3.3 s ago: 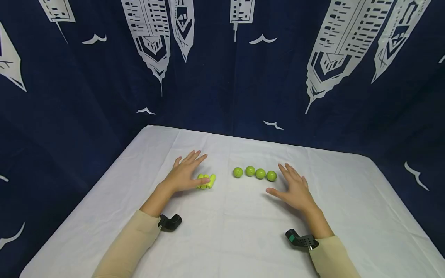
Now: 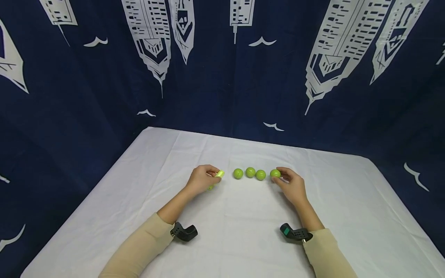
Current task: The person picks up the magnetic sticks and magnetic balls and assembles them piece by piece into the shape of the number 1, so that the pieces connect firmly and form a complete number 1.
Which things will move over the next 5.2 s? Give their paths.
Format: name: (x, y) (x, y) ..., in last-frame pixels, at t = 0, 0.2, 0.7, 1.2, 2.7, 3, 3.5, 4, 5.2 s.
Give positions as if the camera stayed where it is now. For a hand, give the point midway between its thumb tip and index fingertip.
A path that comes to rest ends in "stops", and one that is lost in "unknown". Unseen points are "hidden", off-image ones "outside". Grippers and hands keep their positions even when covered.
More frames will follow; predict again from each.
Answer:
yellow-green magnetic stick: (218, 176) (223, 179) (233, 183) (240, 188) (253, 192) stops
green magnetic ball: (275, 175) (276, 174) (275, 172) (271, 172) (258, 175) (258, 176) stops
left hand: (225, 176) (230, 178) (240, 182) (247, 185) (259, 190) stops
right hand: (280, 173) (280, 172) (279, 171) (275, 170) (263, 174) (263, 174) (263, 176) (262, 177) (257, 188)

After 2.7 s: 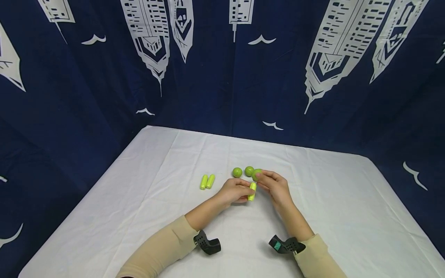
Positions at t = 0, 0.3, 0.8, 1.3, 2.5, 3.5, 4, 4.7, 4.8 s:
yellow-green magnetic stick: (252, 192) (253, 192) (252, 191) (253, 191) (253, 190) (260, 189) (270, 186) (276, 183) (276, 183)
green magnetic ball: (257, 175) (257, 175) (256, 177) (256, 177) (254, 177) (261, 175) (272, 172) (277, 171) (277, 171)
left hand: (258, 189) (259, 189) (259, 189) (259, 189) (258, 190) (261, 192) (261, 185) (261, 174) (261, 173)
right hand: (262, 173) (262, 174) (262, 175) (262, 176) (256, 187) (263, 185) (273, 182) (279, 180) (279, 180)

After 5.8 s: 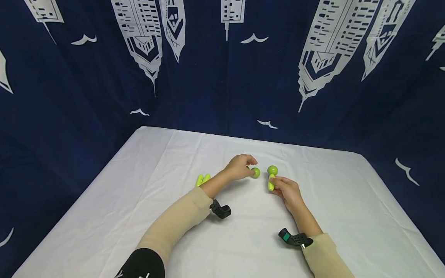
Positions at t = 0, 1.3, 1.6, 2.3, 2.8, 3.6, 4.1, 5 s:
green magnetic ball: (255, 173) (256, 171) (256, 172) (260, 174) (262, 177) (264, 189) (266, 193) (269, 196)
left hand: (261, 168) (263, 171) (264, 171) (267, 174) (269, 178) (271, 190) (273, 194) (276, 196)

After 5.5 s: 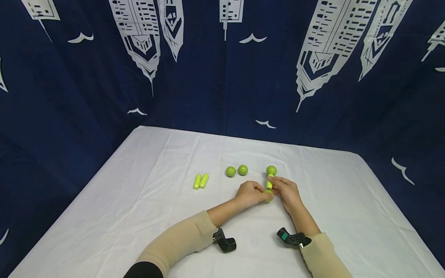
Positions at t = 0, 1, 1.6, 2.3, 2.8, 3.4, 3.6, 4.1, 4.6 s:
yellow-green magnetic stick: (270, 182) (269, 183) (267, 182) (264, 178) stops
green magnetic ball: (271, 171) (270, 170) (268, 171) (264, 169) stops
green magnetic ball: (268, 195) (268, 196) (267, 194) (265, 189) stops
left hand: (274, 195) (275, 194) (273, 192) (271, 188) (269, 186) (269, 186) (268, 186) (262, 188) (251, 186)

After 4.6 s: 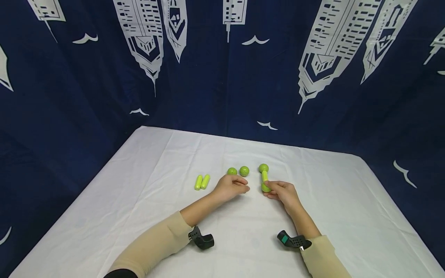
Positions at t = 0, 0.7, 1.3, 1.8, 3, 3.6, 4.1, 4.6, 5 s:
yellow-green magnetic stick: (199, 182) (199, 182) (199, 182) (199, 182) (197, 180) (196, 178) (203, 176) (216, 178) (222, 178)
left hand: (253, 187) (228, 180) (208, 172) (202, 175) (203, 181) (202, 177) (208, 175) (222, 177) (228, 177)

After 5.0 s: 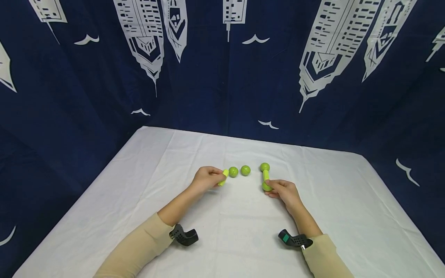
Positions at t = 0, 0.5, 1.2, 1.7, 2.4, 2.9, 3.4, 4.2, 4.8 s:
yellow-green magnetic stick: (223, 178) (233, 186) (243, 193) (250, 197) (255, 200) (260, 201) (265, 202) (269, 200) (269, 198)
left hand: (229, 176) (239, 184) (249, 192) (255, 196) (261, 198) (265, 199) (270, 200) (274, 199) (273, 197)

